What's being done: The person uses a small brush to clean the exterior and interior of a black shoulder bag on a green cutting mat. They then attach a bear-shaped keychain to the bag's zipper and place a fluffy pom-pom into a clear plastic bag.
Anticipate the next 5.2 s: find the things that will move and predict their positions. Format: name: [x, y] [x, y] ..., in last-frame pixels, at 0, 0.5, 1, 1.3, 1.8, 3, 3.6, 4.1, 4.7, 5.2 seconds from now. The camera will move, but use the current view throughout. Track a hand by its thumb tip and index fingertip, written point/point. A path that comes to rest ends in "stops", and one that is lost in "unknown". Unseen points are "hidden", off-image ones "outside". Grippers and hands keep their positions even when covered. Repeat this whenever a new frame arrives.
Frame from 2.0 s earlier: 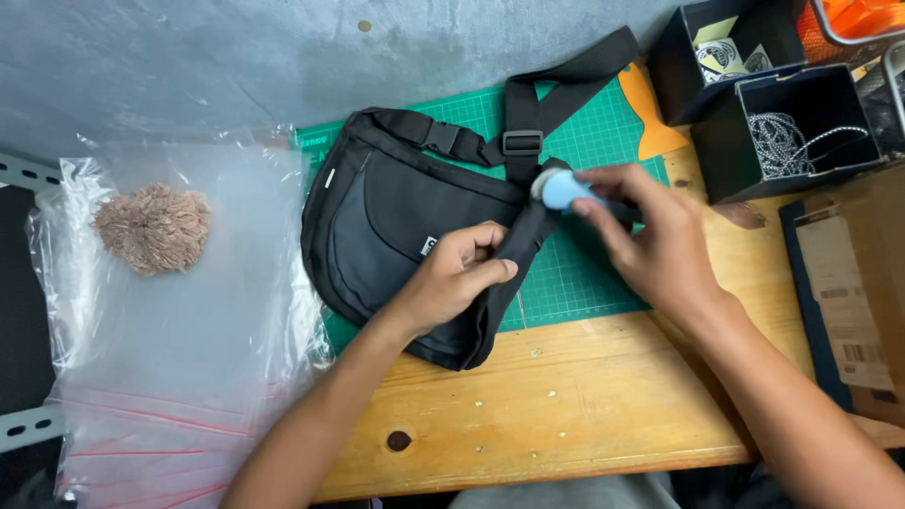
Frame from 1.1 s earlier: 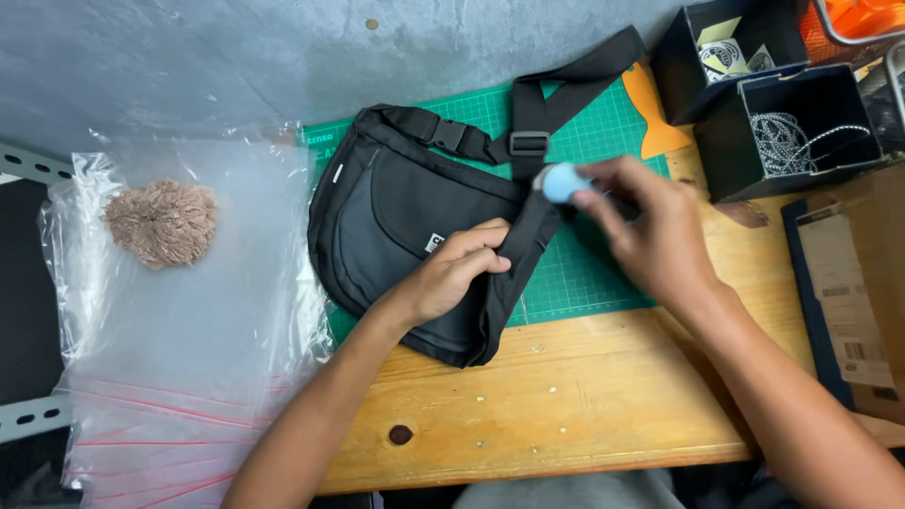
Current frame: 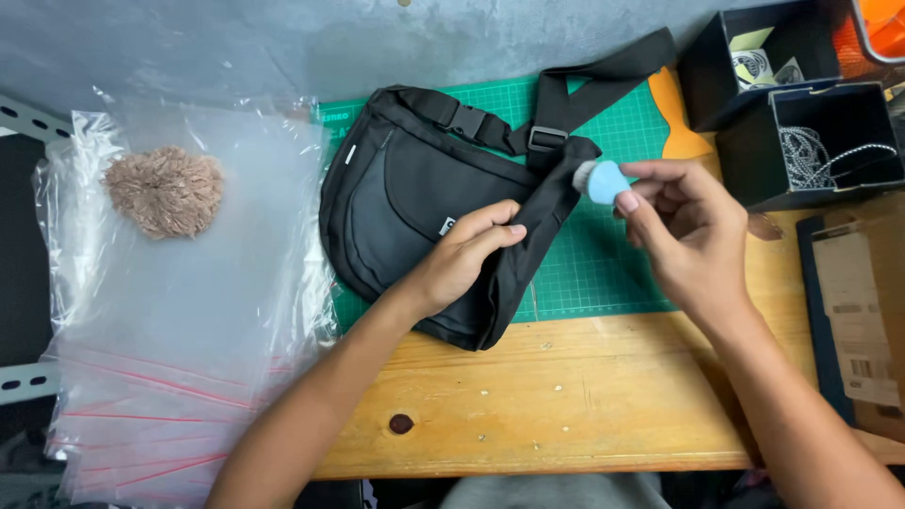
black shoulder bag: [436, 212] [438, 211] [453, 223] [508, 231] [544, 241] [534, 233] [541, 230] [544, 232] [535, 215] [527, 215]
small light blue brush: [608, 184] [557, 221] [595, 251] [587, 258] [602, 210] [485, 296] [529, 309] [477, 310] [577, 261] [506, 274]
left hand: [523, 226]/[493, 234] [517, 216]/[514, 199] [546, 265]/[555, 275] [470, 198]/[481, 219] [428, 342]/[423, 293] [447, 292]/[452, 293] [460, 265]/[449, 274] [471, 288]/[448, 279] [462, 264]/[467, 242] [493, 336]/[486, 274]
right hand: [623, 197]/[628, 172] [566, 238]/[570, 207] [571, 280]/[577, 236] [581, 292]/[573, 235] [613, 233]/[599, 180] [501, 308]/[485, 286] [554, 320]/[535, 302] [498, 309]/[497, 316] [589, 278]/[583, 249] [524, 295]/[513, 282]

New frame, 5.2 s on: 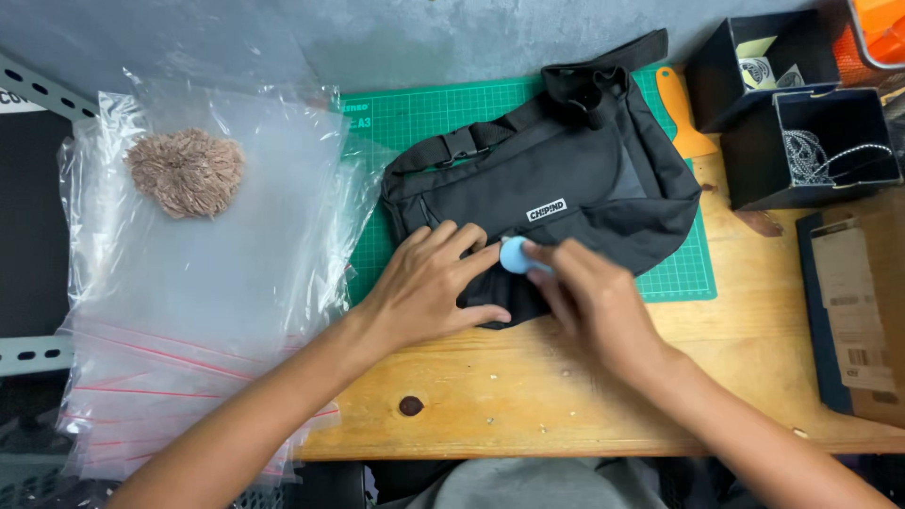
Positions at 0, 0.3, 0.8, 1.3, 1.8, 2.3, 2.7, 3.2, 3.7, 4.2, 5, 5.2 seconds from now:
black shoulder bag: [544, 198] [538, 203] [539, 203] [533, 203] [537, 202] [544, 205] [548, 203] [544, 206] [540, 209] [543, 205] [540, 208] [524, 212]
small light blue brush: [522, 256] [604, 223] [511, 304] [633, 230] [634, 204] [667, 210] [497, 275] [499, 326] [660, 253] [686, 237] [693, 242] [723, 235]
left hand: [508, 315]/[503, 255] [503, 323]/[507, 249] [462, 273]/[491, 239] [452, 270]/[484, 264] [455, 302]/[488, 258] [499, 314]/[521, 246] [460, 284]/[501, 246] [456, 280]/[496, 251] [465, 283]/[500, 250] [501, 320]/[508, 244] [495, 317]/[502, 253] [458, 315]/[477, 255]
right hand: [539, 277]/[529, 263] [623, 236]/[612, 223] [526, 305]/[532, 311] [654, 238]/[663, 239] [650, 222]/[643, 208] [679, 227]/[677, 211] [515, 278]/[506, 266] [516, 319]/[516, 323] [673, 270]/[677, 254] [703, 265]/[702, 237] [706, 264]/[710, 245] [743, 249]/[737, 240]

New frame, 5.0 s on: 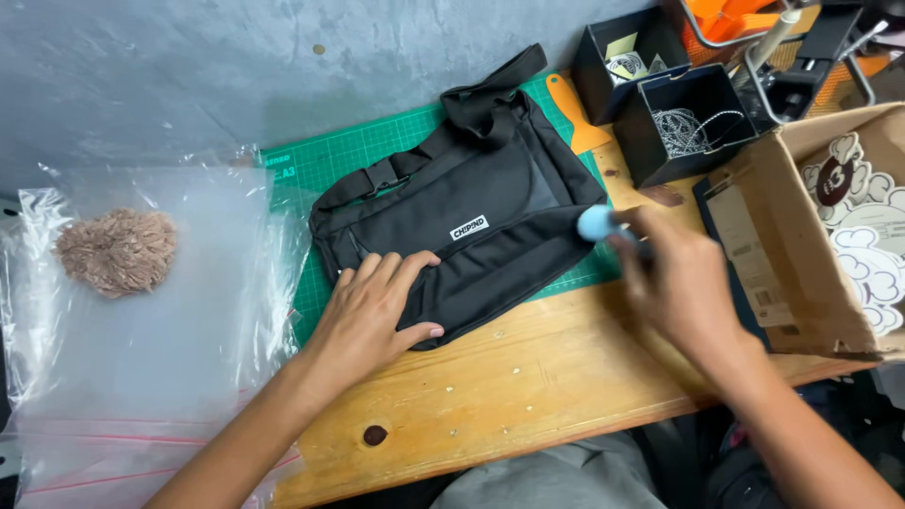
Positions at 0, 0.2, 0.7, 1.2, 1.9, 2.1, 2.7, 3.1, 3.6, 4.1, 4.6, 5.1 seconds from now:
black shoulder bag: [461, 221] [448, 227] [426, 240] [425, 241] [419, 243] [420, 240] [421, 241] [421, 239] [419, 240] [391, 252] [378, 255] [387, 258]
small light blue brush: [601, 225] [623, 213] [599, 242] [542, 269] [507, 160] [525, 214] [530, 287] [587, 210] [581, 203] [513, 248] [509, 143] [481, 234]
left hand: [440, 330]/[434, 269] [406, 336]/[411, 275] [511, 317]/[485, 309] [508, 312]/[486, 304] [495, 302]/[489, 293] [497, 299]/[490, 289] [488, 291]/[484, 294] [506, 289]/[481, 295] [510, 273]/[498, 282] [448, 292]/[431, 310] [424, 290]/[411, 308] [430, 289]/[419, 312]
right hand: [616, 242]/[615, 225] [643, 223]/[636, 216] [614, 253]/[608, 235] [556, 280]/[551, 265] [517, 164]/[515, 157] [542, 215]/[543, 213] [541, 287]/[538, 285] [604, 220]/[595, 205] [595, 211]/[590, 187] [526, 249]/[518, 233] [518, 153]/[512, 133] [498, 235]/[486, 222]

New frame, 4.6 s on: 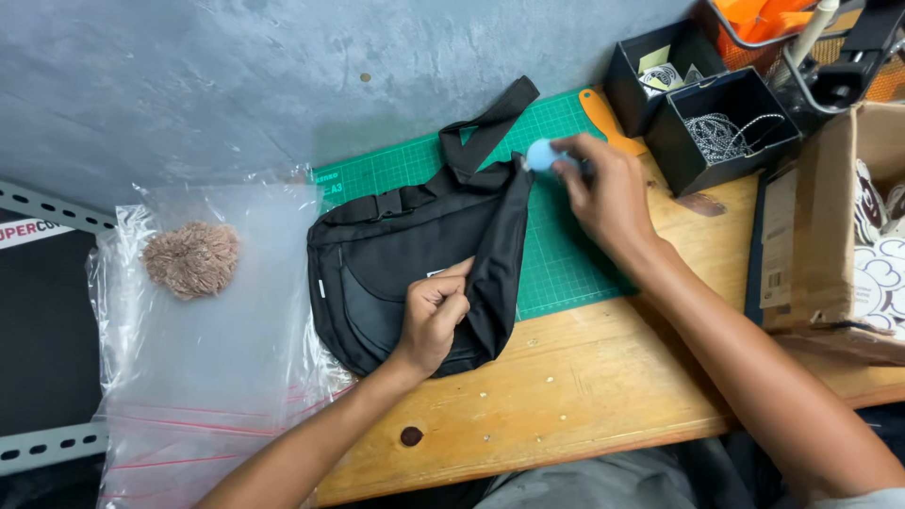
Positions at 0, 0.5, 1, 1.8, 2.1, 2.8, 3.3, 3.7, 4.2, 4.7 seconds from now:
black shoulder bag: [420, 266] [429, 268] [457, 237] [454, 242] [485, 221] [485, 214] [494, 208] stops
small light blue brush: [546, 157] [519, 244] [543, 223] [561, 189] [579, 165] [504, 265] [458, 333] [494, 303] [482, 320] [478, 279]
left hand: [463, 300]/[451, 317] [470, 297]/[458, 319] [510, 266]/[542, 250] [420, 308]/[417, 323] [472, 262]/[469, 270] [473, 250]/[481, 261] [485, 238]/[496, 246] [483, 237]/[495, 244] [482, 237]/[494, 246] [470, 235]/[486, 237]
right hand: [555, 167]/[549, 148] [536, 245]/[524, 233] [560, 224]/[549, 210] [576, 194]/[572, 177] [593, 174]/[594, 154] [519, 277]/[515, 263] [471, 344]/[467, 329] [514, 318]/[504, 302] [495, 332]/[487, 320] [504, 290]/[487, 276]

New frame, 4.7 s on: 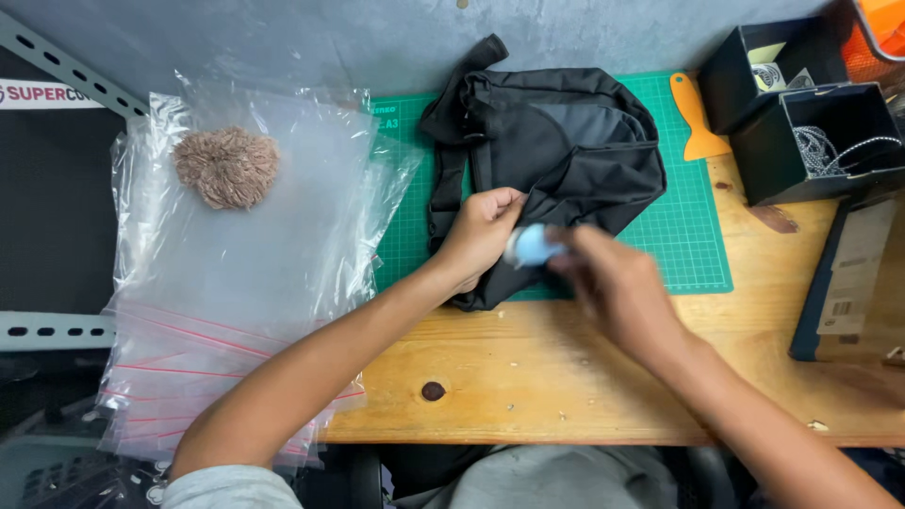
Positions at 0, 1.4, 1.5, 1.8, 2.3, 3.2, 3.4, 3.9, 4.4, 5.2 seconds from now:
black shoulder bag: [552, 177] [546, 178] [546, 179] [554, 176] [547, 186] [535, 179] [534, 184] [537, 185] [537, 186] [548, 182]
small light blue brush: [536, 246] [623, 254] [634, 249] [601, 225] [597, 210] [554, 207] [501, 278] [579, 227] [545, 247] [577, 219]
left hand: [520, 201]/[536, 207] [540, 168]/[526, 175] [543, 169]/[522, 174] [552, 179]/[542, 187] [562, 201]/[540, 194] [528, 183]/[510, 204] [524, 186]/[506, 205] [527, 185]/[507, 205] [527, 185]/[505, 205] [489, 259]/[469, 270]
right hand: [560, 263]/[548, 245] [640, 271]/[621, 233] [653, 271]/[630, 230] [613, 245]/[617, 214] [612, 225]/[614, 208] [559, 222]/[553, 209] [511, 284]/[503, 274] [601, 242]/[601, 240] [561, 258]/[567, 261] [591, 235]/[586, 217]

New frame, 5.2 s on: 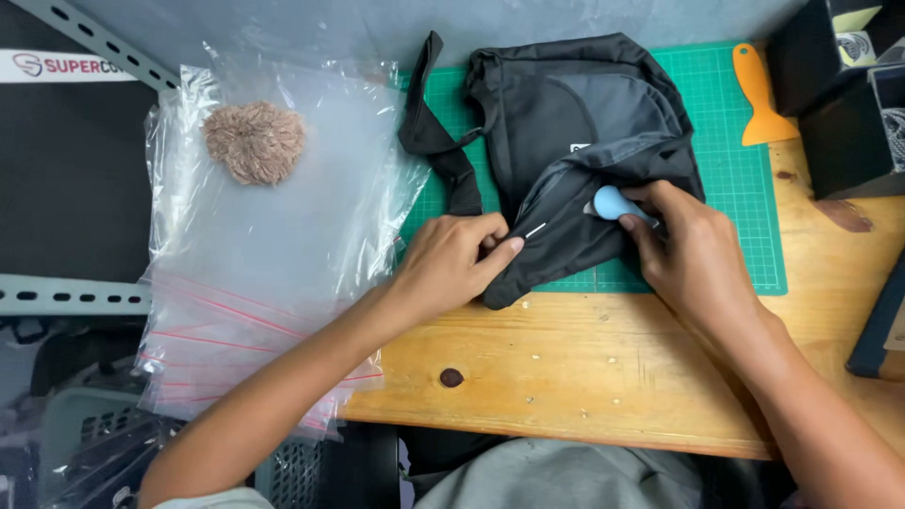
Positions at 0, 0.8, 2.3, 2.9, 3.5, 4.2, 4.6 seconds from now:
small light blue brush: [617, 205] [538, 242] [545, 236] [467, 301] [460, 290] [494, 305] [475, 295]
left hand: [517, 243]/[495, 254] [517, 233]/[504, 248] [449, 297]/[450, 296] [435, 308]/[440, 312] [433, 307]/[424, 310] [431, 317]/[417, 296] [429, 316]/[418, 291]
right hand: [631, 223]/[627, 203] [555, 252]/[553, 245] [561, 252]/[554, 229] [486, 323]/[480, 306] [481, 303]/[465, 282] [524, 333]/[504, 298] [508, 324]/[483, 290]

